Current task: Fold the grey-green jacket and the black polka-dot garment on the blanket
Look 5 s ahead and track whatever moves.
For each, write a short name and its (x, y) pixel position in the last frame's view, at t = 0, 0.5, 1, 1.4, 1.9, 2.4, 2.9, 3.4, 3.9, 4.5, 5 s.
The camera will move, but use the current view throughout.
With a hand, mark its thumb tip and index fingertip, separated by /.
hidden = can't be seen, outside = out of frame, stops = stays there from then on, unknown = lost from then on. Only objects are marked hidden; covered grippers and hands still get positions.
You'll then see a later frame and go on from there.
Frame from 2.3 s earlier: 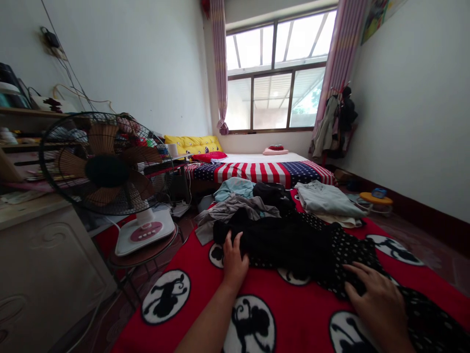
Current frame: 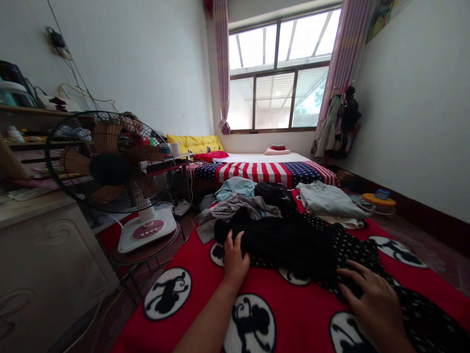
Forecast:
black garment with polka-dot sleeves: (304, 246) (304, 246) (304, 246) (304, 246) (301, 247) (303, 248) (305, 266) (307, 261) (303, 249) (290, 270) (288, 291)
left hand: (244, 253)/(243, 232) (244, 253)/(243, 232) (244, 253)/(243, 232) (244, 252)/(243, 232) (232, 240)/(236, 223) (234, 238)/(229, 217) (231, 251)/(224, 226) (234, 242)/(234, 220) (238, 244)/(229, 223) (198, 248)/(207, 254) (243, 281)/(252, 271)
right hand: (342, 281)/(340, 272) (343, 282)/(340, 272) (341, 282)/(339, 272) (339, 280)/(337, 269) (347, 281)/(338, 269) (368, 277)/(365, 268) (417, 290)/(400, 288) (322, 304)/(313, 298) (356, 287)/(351, 280) (343, 333)/(336, 329) (398, 308)/(391, 305)

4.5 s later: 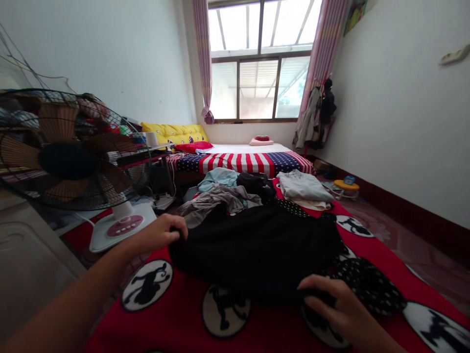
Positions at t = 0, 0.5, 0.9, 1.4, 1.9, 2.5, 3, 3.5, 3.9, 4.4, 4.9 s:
black garment with polka-dot sleeves: (264, 250) (265, 269) (261, 267) (270, 274) (261, 272) (259, 271) (261, 274) (258, 275) (262, 273) (261, 277) (263, 276)
left hand: (177, 238)/(187, 243) (223, 264)/(233, 255) (232, 236)/(235, 227) (217, 229)/(222, 223) (222, 222)/(223, 217) (217, 219)/(220, 214) (221, 216)/(225, 214) (221, 220)/(227, 220) (225, 220)/(228, 217) (229, 223)/(231, 215) (229, 220)/(233, 218)
right hand: (305, 295)/(301, 293) (350, 270)/(345, 268) (325, 253)/(333, 249) (385, 277)/(382, 266) (306, 253)/(303, 253) (284, 218)/(294, 207) unknown

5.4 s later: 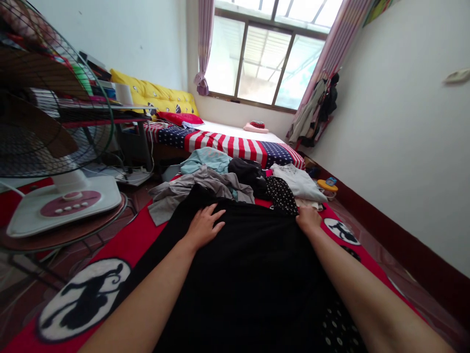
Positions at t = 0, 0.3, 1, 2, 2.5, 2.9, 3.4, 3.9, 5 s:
black garment with polka-dot sleeves: (248, 273) (246, 276) (238, 274) (230, 274) (234, 276) stops
left hand: (223, 222)/(225, 211) (223, 222)/(225, 212) (220, 218)/(224, 214) (215, 207)/(212, 193) (229, 218)/(227, 211) (241, 231)/(241, 217) (241, 231)/(241, 217) (241, 231)/(240, 217) (239, 227)/(235, 214)
right hand: (299, 213)/(298, 210) (271, 210)/(275, 209) (260, 211)/(261, 205) (246, 214)/(256, 204) (246, 213)/(256, 204) (262, 223)/(260, 214) (354, 262)/(356, 254) (359, 276)/(366, 294) (329, 231)/(330, 224)

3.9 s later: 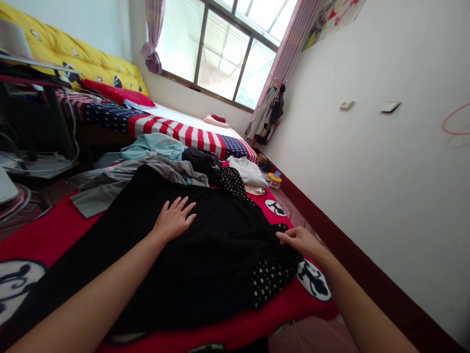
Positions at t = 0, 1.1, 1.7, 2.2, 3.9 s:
left hand: (194, 215)/(194, 203) (192, 212)/(189, 200) (193, 213)/(189, 201) (195, 214)/(189, 201) (153, 219)/(156, 203)
right hand: (278, 233)/(282, 244) (266, 208)/(268, 203) (285, 231)/(281, 228) (255, 208)/(263, 199) (272, 226)/(273, 220)

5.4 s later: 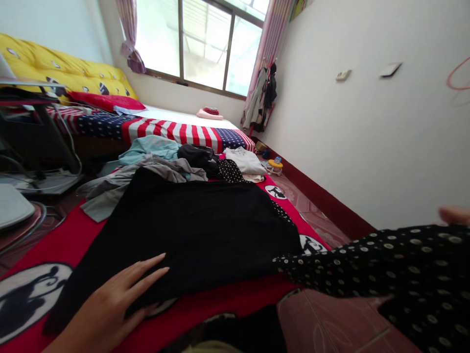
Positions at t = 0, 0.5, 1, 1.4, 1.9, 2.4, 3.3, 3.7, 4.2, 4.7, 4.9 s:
black garment with polka-dot sleeves: (200, 237) (201, 218) (199, 218) (200, 218) (197, 219) (199, 219) (203, 217) (204, 215) (199, 217) (194, 217) (192, 216)
left hand: (145, 297)/(168, 270) (103, 274)/(117, 262) unknown

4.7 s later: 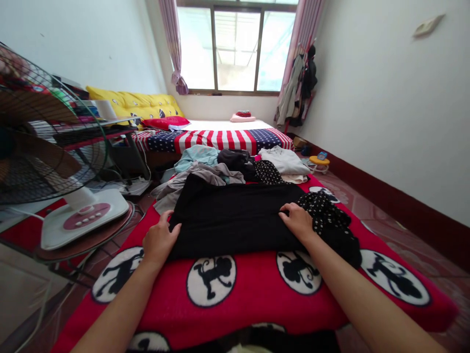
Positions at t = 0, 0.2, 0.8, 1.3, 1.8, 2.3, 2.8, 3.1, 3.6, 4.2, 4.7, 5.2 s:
black garment with polka-dot sleeves: (235, 219) (233, 217) (234, 217) (240, 218) (243, 215) (244, 212) (250, 210) (243, 213) (244, 214) (242, 219) stops
left hand: (179, 223)/(172, 213) (186, 221)/(187, 211) (205, 236)/(201, 217) (187, 251)/(197, 238) (209, 236)/(210, 226) (306, 228)/(328, 229) (302, 204)/(302, 201) (298, 212)/(303, 204) (269, 241)/(271, 221) (169, 245)/(162, 235) (171, 241)/(167, 242) (165, 246)/(156, 246)
right hand: (281, 212)/(281, 212) (280, 213)/(280, 211) (277, 212)/(281, 207) (308, 218)/(306, 213) (349, 266)/(341, 257) (352, 254)/(344, 250) (356, 249)/(353, 256) (351, 248)/(356, 249) (317, 258)/(318, 233) (319, 243)/(322, 228) (323, 238)/(324, 227) (328, 236)/(327, 228)

